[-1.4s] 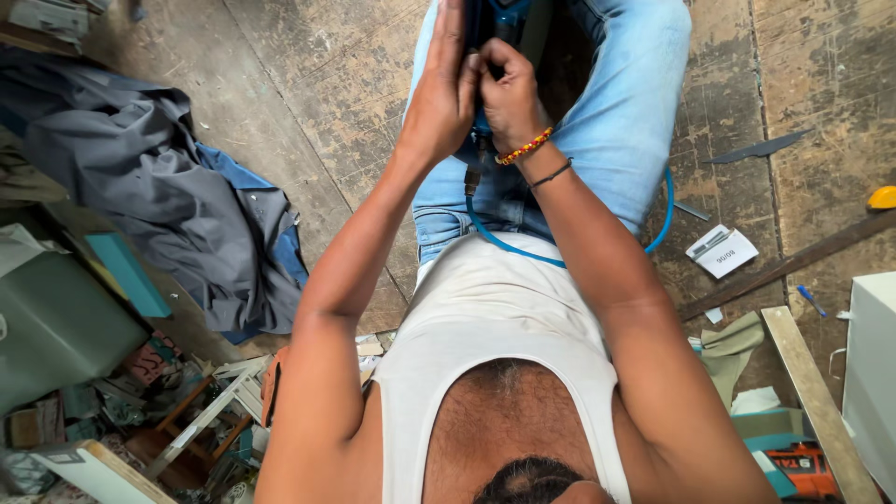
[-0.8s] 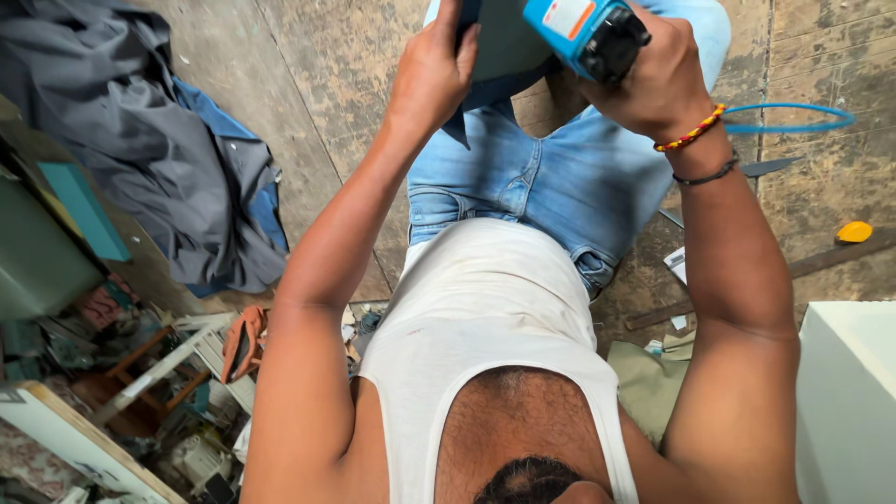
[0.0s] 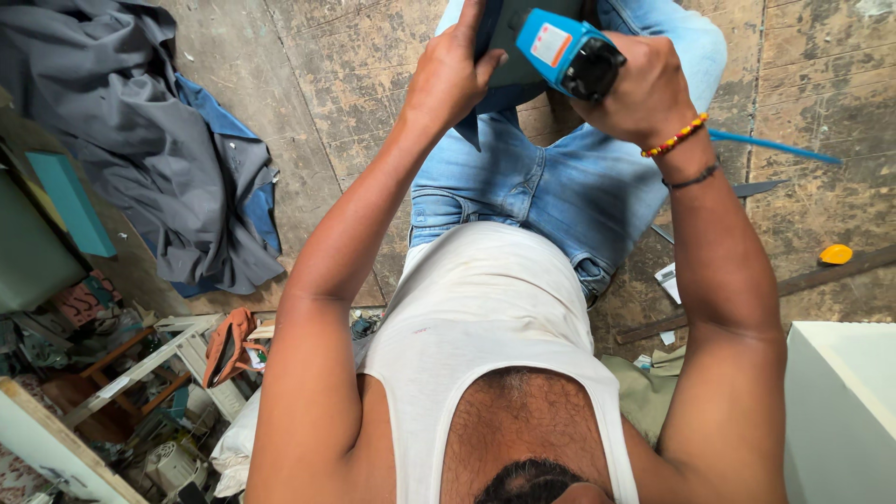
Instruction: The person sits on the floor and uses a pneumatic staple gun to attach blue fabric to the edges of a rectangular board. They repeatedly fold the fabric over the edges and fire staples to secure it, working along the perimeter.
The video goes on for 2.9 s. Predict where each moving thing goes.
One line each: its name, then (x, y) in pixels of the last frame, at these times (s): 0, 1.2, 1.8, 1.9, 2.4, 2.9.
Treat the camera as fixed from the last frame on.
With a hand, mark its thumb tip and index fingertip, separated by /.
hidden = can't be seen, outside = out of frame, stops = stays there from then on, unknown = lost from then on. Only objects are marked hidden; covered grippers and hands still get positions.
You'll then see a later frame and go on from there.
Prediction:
blue pneumatic staple gun: (567, 53) (661, 54) (586, 58) (576, 68) (571, 69) (552, 62)
rectangular board covered in blue fabric: (507, 49) (531, 56) (546, 89) (541, 97) (529, 92) (509, 88)
left hand: (498, 53)/outside (499, 26)/outside (541, 112)/(537, 32) (538, 117)/(541, 36) (536, 105)/(518, 35) (532, 110)/(490, 37)
right hand: (573, 82)/(587, 69) (599, 124)/(632, 101) (533, 129)/(552, 107) (543, 129)/(550, 113) (538, 112)/(547, 100) (536, 104)/(527, 85)

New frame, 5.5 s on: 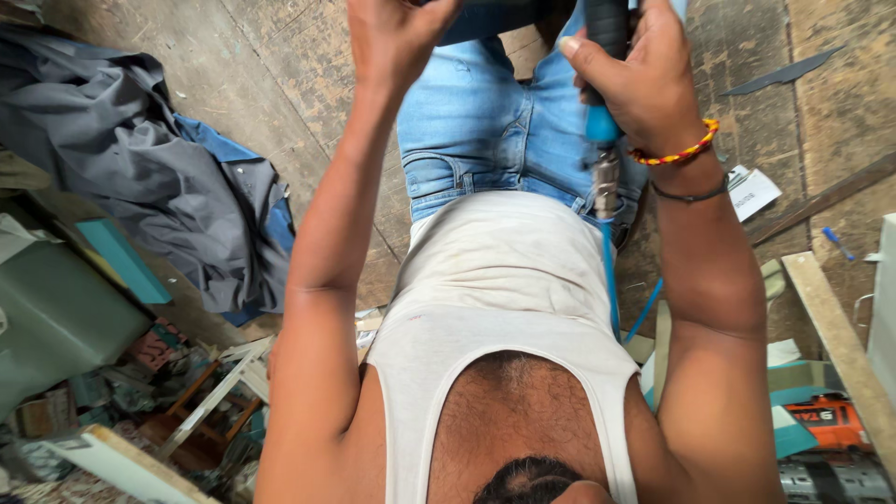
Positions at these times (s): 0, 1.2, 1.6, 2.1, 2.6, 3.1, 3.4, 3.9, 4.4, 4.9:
blue pneumatic staple gun: (606, 35) outside outside outside outside outside outside outside outside outside
rectangular board covered in blue fabric: (490, 17) (480, 35) outside outside outside outside outside outside outside outside
left hand: outside (469, 24)/outside (466, 21)/outside (465, 15)/outside (468, 11)/outside (475, 2)/outside (471, 7)/outside (468, 10)/outside (454, 16)/(447, 4) (457, 20)/(444, 9)
right hand: (568, 44)/(595, 20) (504, 37)/(494, 30) (506, 22)/(551, 26) outside (470, 3)/(506, 7) (481, 17)/(509, 7) (491, 8)/outside (498, 0)/outside outside/(527, 26) (478, 17)/outside

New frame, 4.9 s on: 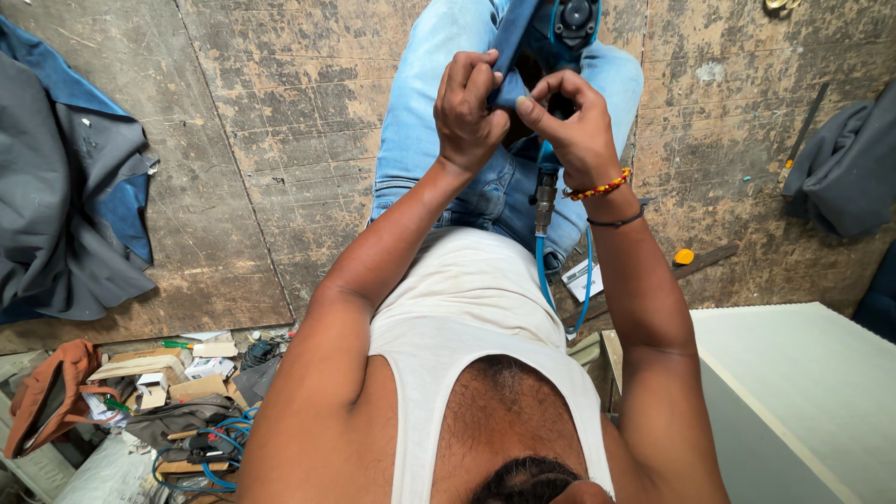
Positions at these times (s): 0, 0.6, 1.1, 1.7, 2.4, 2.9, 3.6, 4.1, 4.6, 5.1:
blue pneumatic staple gun: (570, 42) (563, 44) (581, 45) (527, 63) (508, 93) (502, 98) (571, 129) (587, 86) outside outside
rectangular board covered in blue fabric: (514, 35) (530, 13) (520, 46) (483, 64) (469, 95) (465, 81) (468, 85) outside outside outside
left hand: (494, 95)/(491, 84) (499, 100)/(496, 70) (496, 105)/(490, 85) (479, 99)/(463, 50) (482, 132)/(460, 66) (473, 95)/(452, 59) (470, 97)/(450, 57) outside outside outside
right hand: (519, 103)/(535, 98) (522, 79)/(535, 119) (526, 105)/(535, 124) (488, 98)/(495, 113) (476, 107)/(486, 119) (491, 109)/(500, 91) (540, 177)/(545, 152) (569, 126)/(581, 101) (578, 5)/outside (569, 8)/outside

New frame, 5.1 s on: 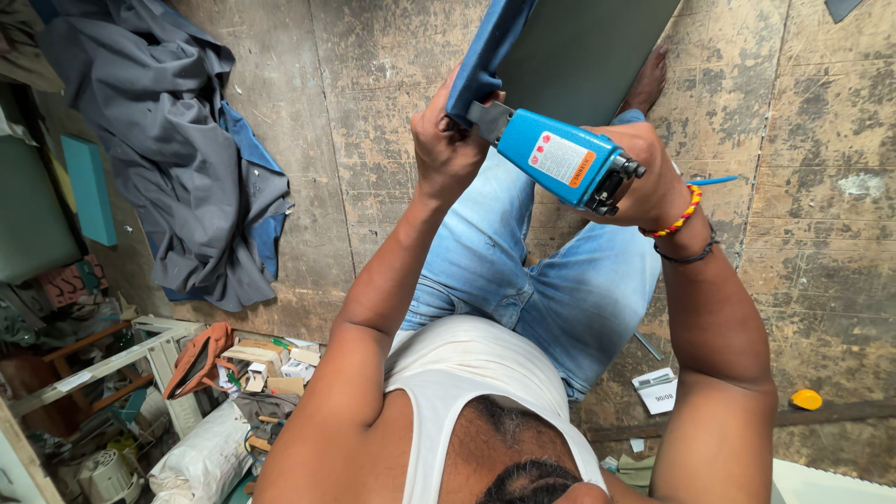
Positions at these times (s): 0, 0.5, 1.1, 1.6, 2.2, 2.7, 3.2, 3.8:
blue pneumatic staple gun: (557, 157) (615, 136) (569, 133) (761, 194) (724, 279) (711, 265) (741, 265) (727, 261)
rectangular board covered in blue fabric: (567, 56) (595, 35) (591, 29) (577, 70) (566, 85) hidden hidden (615, 89)
left hand: (496, 106)/(478, 61) (502, 104)/(485, 62) (495, 112)/(489, 72) (529, 139)/(494, 84) (543, 133)/(502, 72) unknown
right hand: (559, 195)/(556, 148) (593, 186)/(608, 154) (567, 184)/(561, 148) (720, 230)/(774, 210) (689, 289)/(739, 269) (681, 269)/(683, 262) (708, 278)/(700, 270) (691, 272)/(689, 263)

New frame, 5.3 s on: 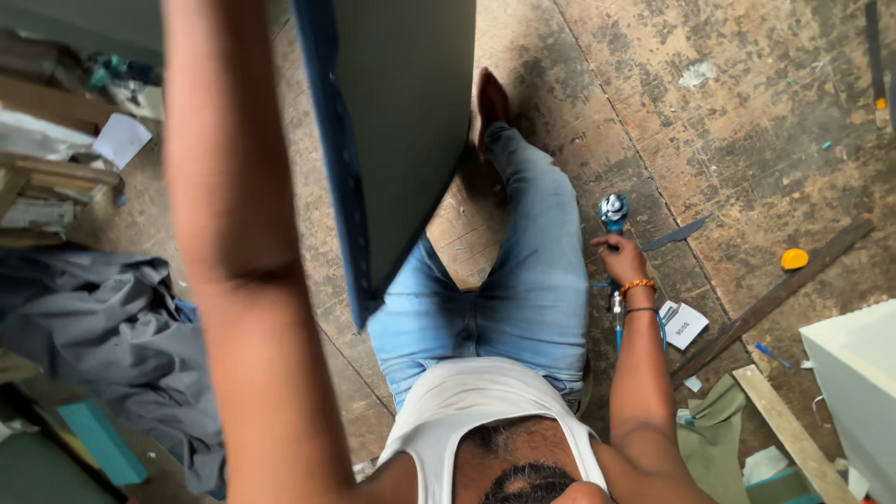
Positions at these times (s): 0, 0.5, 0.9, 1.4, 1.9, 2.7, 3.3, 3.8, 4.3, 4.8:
blue pneumatic staple gun: (613, 224) (639, 184) (635, 201) (661, 101) (613, 95) (519, 85) (419, 103) outside outside (430, 13)
rectangular board covered in blue fabric: hidden hidden hidden (350, 122) (429, 143) (400, 196) (365, 229) (408, 185) (390, 178) (358, 207)
right hand: (594, 241)/(587, 231) (617, 208)/(611, 198) (616, 223)/(607, 213) (627, 121)/(628, 121) unknown

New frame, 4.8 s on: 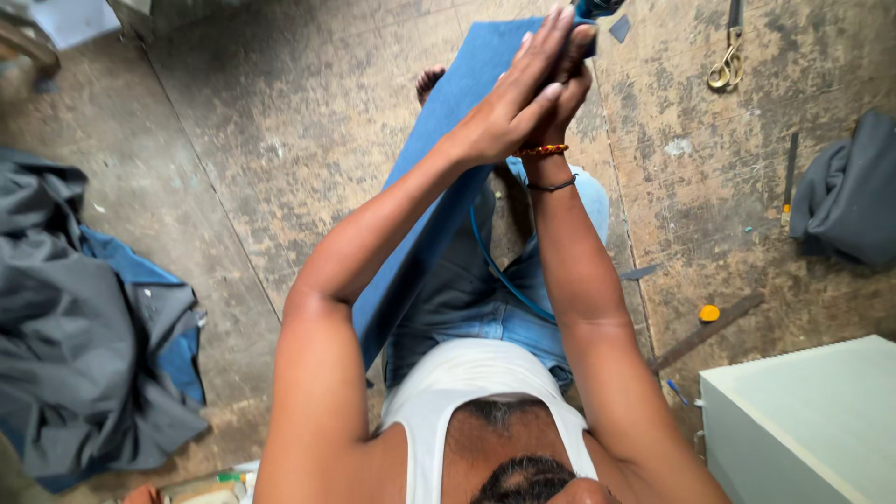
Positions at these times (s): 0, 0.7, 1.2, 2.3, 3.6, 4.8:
blue pneumatic staple gun: (594, 8) (545, 39) (513, 49) (501, 77) (457, 57) (427, 100)
rectangular board covered in blue fabric: (448, 161) (453, 180) (453, 145) (423, 163) (396, 171) (376, 160)
left hand: (559, 90)/(562, 24) (505, 84)/(528, 24) (483, 35)/(464, 38) (428, 37)/(416, 14) unknown
right hand: (585, 38)/(551, 49) (531, 27)/(523, 38) (489, 5)/(492, 25) (500, 107)/(512, 72) (410, 73)/(408, 89) (442, 126)/(447, 84)

